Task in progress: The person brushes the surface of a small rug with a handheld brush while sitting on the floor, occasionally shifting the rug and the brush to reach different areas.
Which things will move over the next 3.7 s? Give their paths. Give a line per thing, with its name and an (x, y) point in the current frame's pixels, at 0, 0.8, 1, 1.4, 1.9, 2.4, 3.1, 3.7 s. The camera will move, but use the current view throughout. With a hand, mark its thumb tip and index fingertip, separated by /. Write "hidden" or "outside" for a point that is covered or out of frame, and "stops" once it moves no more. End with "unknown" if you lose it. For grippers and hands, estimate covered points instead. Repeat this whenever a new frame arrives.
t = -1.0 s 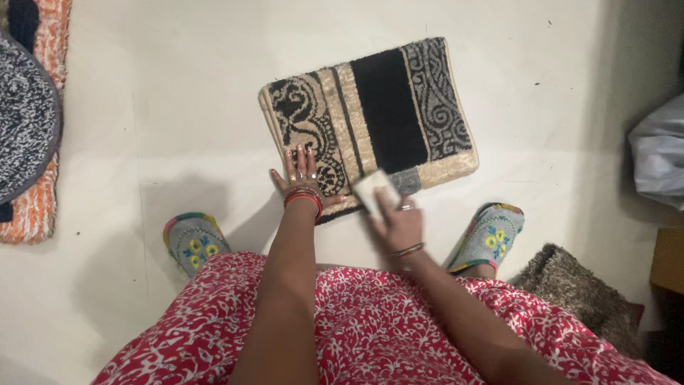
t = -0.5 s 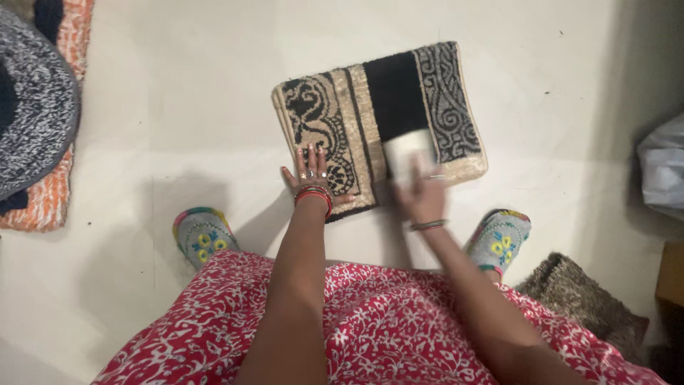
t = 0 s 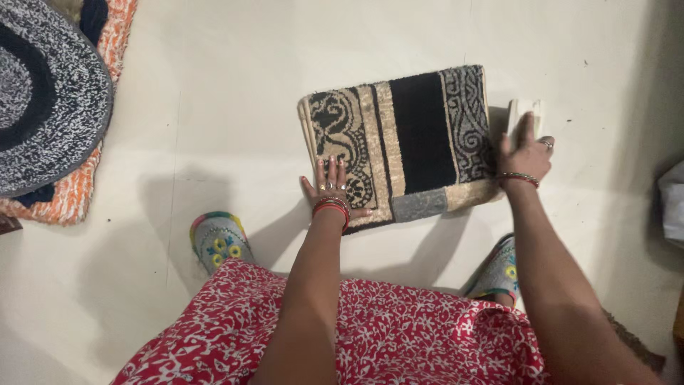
white handheld scrub brush: (524, 123) (507, 79) (356, 117) (479, 82) (395, 154) (399, 158) (404, 194) (485, 321)
small black and beige patterned rug: (398, 145) (401, 146) (403, 142) (401, 147) (404, 145) (407, 146) (413, 149) (455, 322)
left hand: (372, 217)/(340, 161) (371, 217)/(341, 159) (367, 216)/(342, 163) (370, 214)/(340, 157) (373, 214)/(343, 156) (375, 217)/(345, 154) (365, 212)/(358, 155) (475, 255)/(553, 144)
right hand: (497, 138)/(525, 111) (485, 96)/(516, 67) (359, 149)/(362, 113) (470, 90)/(488, 63) (390, 177)/(397, 143) (399, 183)/(405, 149) (400, 216)/(410, 182) (520, 334)/(577, 286)

